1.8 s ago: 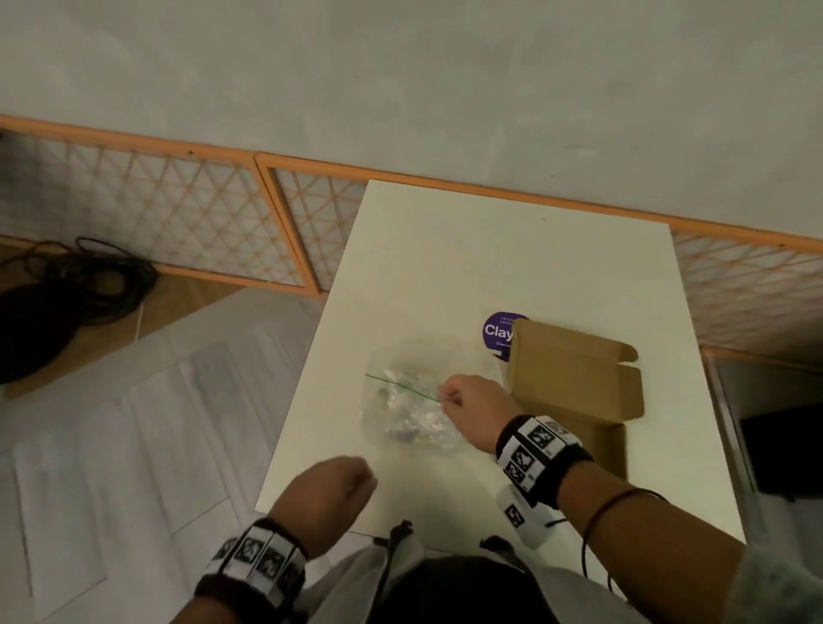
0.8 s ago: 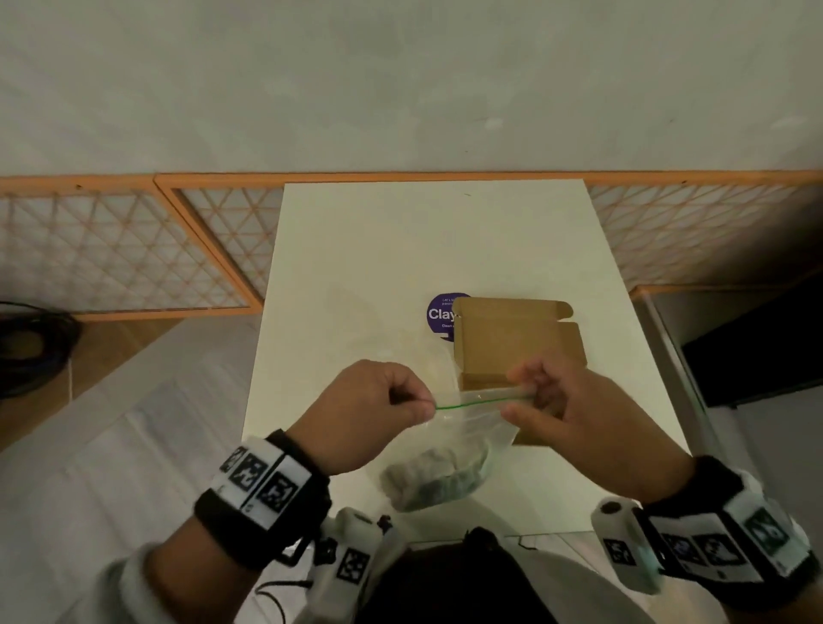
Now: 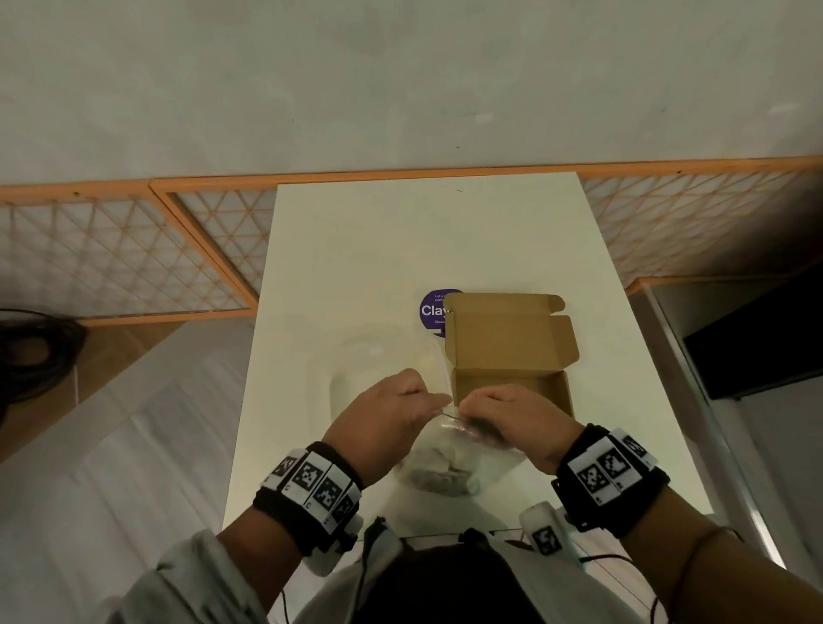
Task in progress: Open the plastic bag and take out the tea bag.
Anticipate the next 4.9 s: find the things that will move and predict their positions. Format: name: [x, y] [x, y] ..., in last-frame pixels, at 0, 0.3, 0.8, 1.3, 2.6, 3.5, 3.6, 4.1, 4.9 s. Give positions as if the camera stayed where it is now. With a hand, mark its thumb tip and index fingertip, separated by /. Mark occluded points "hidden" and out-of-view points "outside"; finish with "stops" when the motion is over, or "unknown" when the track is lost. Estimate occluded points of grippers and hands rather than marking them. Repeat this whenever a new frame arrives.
clear zip plastic bag: [447, 457] [451, 455] [458, 463] [447, 444] [445, 414] [436, 422] [433, 417] [432, 432] [419, 440]
left hand: [432, 414]/[446, 401] [422, 421]/[432, 419] [444, 412]/[438, 415] [437, 387]/[405, 375] [388, 405]/[410, 376] [399, 408]/[379, 416] [399, 397]/[380, 415] [376, 394]/[383, 407] [388, 413]/[392, 419]
right hand: [459, 407]/[464, 432] [467, 408]/[481, 419] [453, 414]/[462, 431] [454, 379]/[465, 397] [497, 348]/[507, 364] [469, 397]/[461, 402] [468, 396]/[454, 398] [454, 406]/[440, 414] [456, 442]/[465, 440]

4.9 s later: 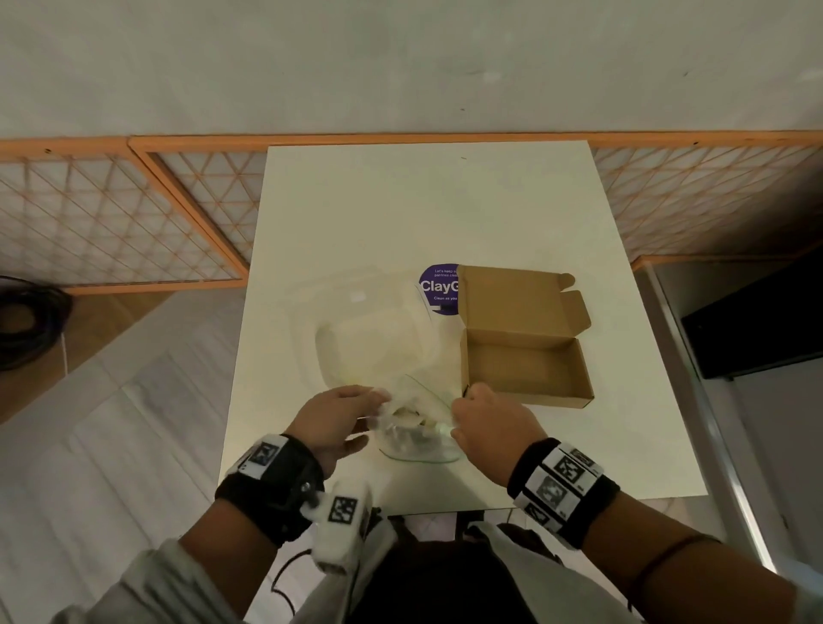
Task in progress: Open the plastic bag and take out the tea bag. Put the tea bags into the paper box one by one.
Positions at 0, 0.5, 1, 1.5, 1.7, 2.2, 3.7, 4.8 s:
clear zip plastic bag: [417, 422] [414, 424] [413, 417] [414, 421] [420, 421] [424, 437] [420, 408] [418, 407]
left hand: [385, 394]/[389, 401] [375, 426]/[382, 427] [380, 381]/[393, 399] [382, 396]/[379, 405] [382, 373]/[376, 401] [399, 412]/[381, 409] [393, 403]/[400, 381] [422, 349]/[419, 363]
right hand: [455, 424]/[464, 422] [452, 413]/[444, 413] [444, 419]/[441, 416] [448, 402]/[433, 410] [449, 393]/[430, 411] [426, 418]/[422, 415] [436, 391]/[441, 396] [456, 330]/[438, 311]

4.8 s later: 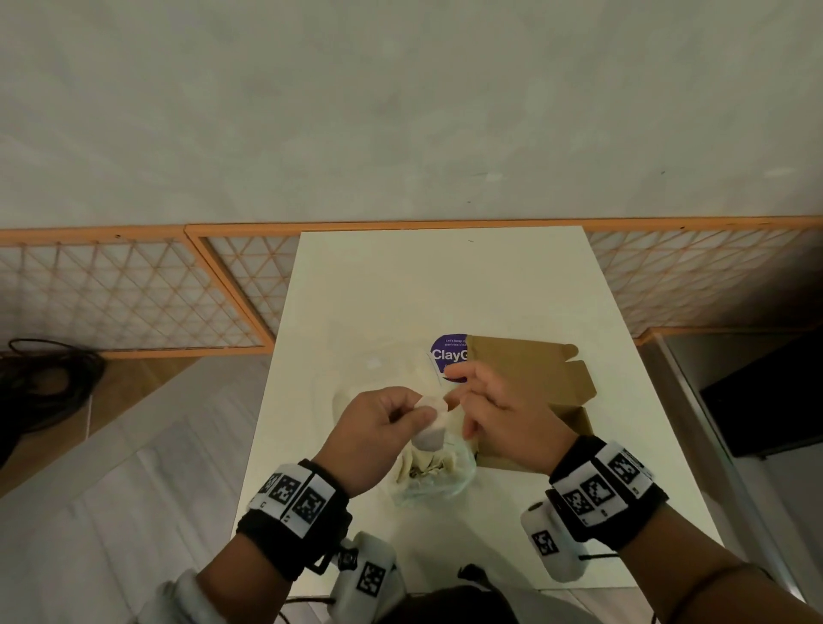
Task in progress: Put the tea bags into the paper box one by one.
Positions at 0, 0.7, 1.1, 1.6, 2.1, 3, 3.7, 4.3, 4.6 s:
white tea bag: [430, 425] [450, 401] [408, 388] [373, 456] [379, 455] [465, 414] [503, 397] [538, 404] [492, 412]
left hand: [431, 410]/[429, 424] [440, 414]/[440, 418] [412, 393]/[410, 392] [376, 459]/[379, 455] [386, 444]/[391, 443] [468, 416]/[458, 415] [417, 453]/[409, 450] [398, 463]/[395, 465] [394, 469]/[392, 473]
right hand: [462, 393]/[446, 376] [444, 364]/[447, 380] [414, 407]/[422, 422] [399, 453]/[422, 474] [430, 430]/[440, 436] [469, 429]/[465, 402] [500, 401]/[510, 402] [529, 411]/[545, 414] [492, 421]/[496, 416]

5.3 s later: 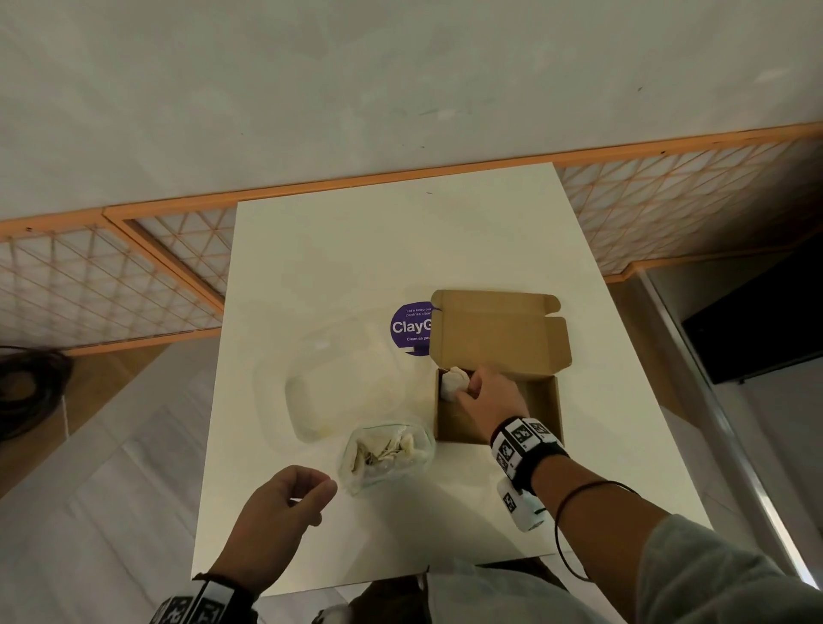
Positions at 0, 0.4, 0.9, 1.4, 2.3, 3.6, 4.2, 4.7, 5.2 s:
clear zip plastic bag: [385, 455] [385, 455] [364, 457] [375, 458] [360, 479] stops
white tea bag: hidden hidden hidden [382, 455] [347, 414] [367, 430] [336, 400] [362, 419] [370, 413]
left hand: [330, 485]/[327, 489] [334, 473]/[332, 476] [359, 473]/[360, 450] [347, 470]/[343, 451] [330, 401]/[328, 414] [367, 412]/[365, 416] [329, 377]/[317, 380] [361, 391]/[374, 393] [376, 428]/[385, 407]
right hand: [458, 390]/[471, 392] [398, 444]/[400, 446] [358, 444]/[379, 439] [388, 423]/[401, 450] [377, 418]/[372, 423] [371, 374]/[374, 401] [389, 381]/[382, 410] [391, 356]/[369, 373] [398, 372]/[385, 375]

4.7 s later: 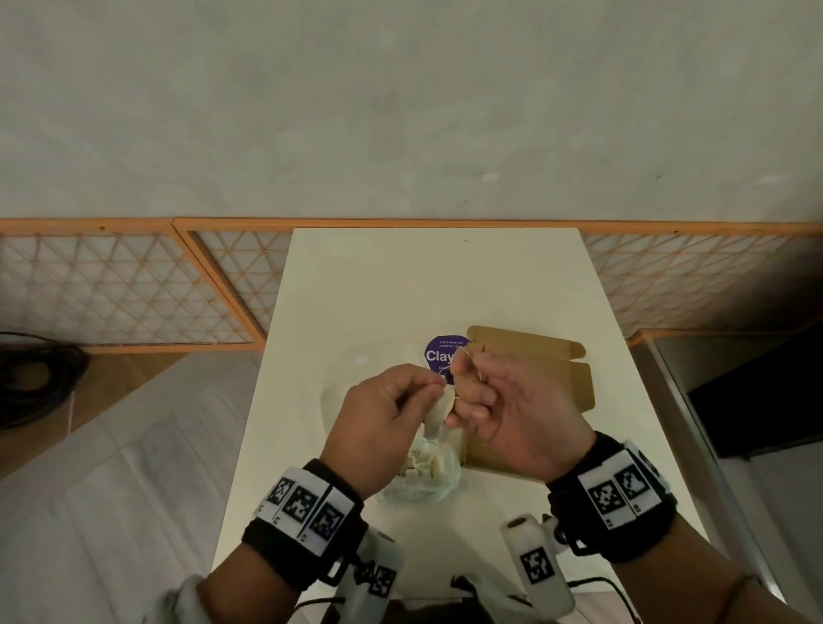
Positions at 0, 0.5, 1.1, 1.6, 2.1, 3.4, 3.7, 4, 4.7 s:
white tea bag: [438, 410] [446, 406] [459, 428] [457, 420] [435, 414] [371, 472] [399, 470] [429, 454] [450, 435]
left hand: [434, 390]/[446, 392] [450, 419]/[457, 404] [451, 417]/[454, 385] [443, 412]/[456, 402] [429, 401]/[435, 400] [361, 460]/[372, 457] [392, 458]/[397, 456] [422, 439]/[428, 436] [442, 423]/[453, 421]
right hand: [473, 357]/[454, 368] [473, 374]/[464, 374] [474, 353]/[453, 354] [461, 394]/[448, 410] [480, 390]/[472, 394] [421, 443]/[423, 455] [446, 413]/[441, 429] [460, 399]/[455, 417] [470, 378]/[468, 393]

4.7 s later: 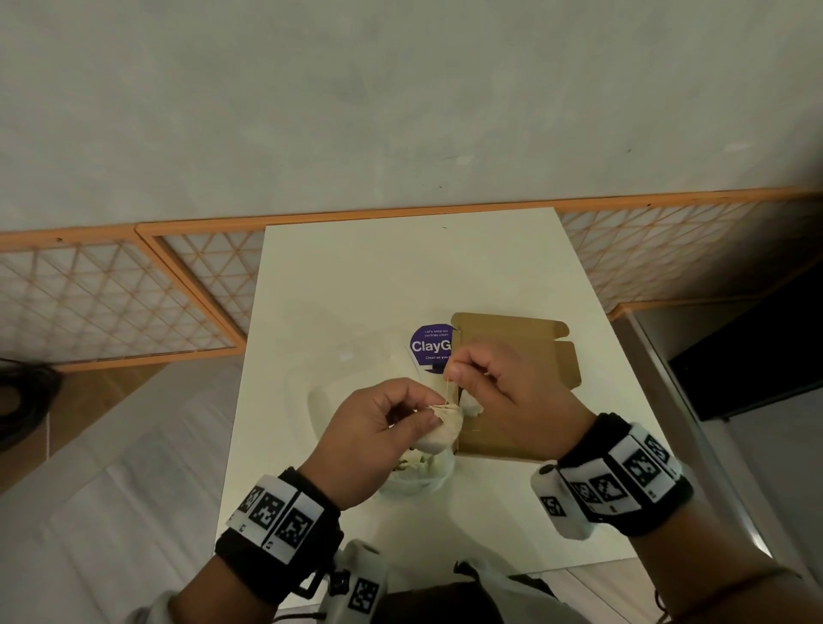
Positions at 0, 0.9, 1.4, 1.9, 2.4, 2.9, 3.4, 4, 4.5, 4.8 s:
white tea bag: [440, 427] [476, 382] [494, 395] [478, 398] [544, 399] [480, 418] [479, 395] stops
left hand: [431, 416]/[442, 413] [457, 384]/[461, 382] [450, 410]/[449, 399] [396, 454]/[397, 453] [403, 451]/[406, 452] [399, 456]/[400, 458] [397, 456]/[401, 456] [407, 461]/[399, 454] [430, 438]/[422, 446] [430, 436]/[425, 431]
right hand: [456, 368]/[455, 383] [477, 390]/[464, 386] [483, 402]/[489, 420] [470, 402]/[473, 409] [527, 415]/[538, 420] [476, 425]/[488, 432] [478, 404]/[488, 393] [420, 439]/[414, 434] [435, 418]/[434, 421] [425, 422]/[422, 412]

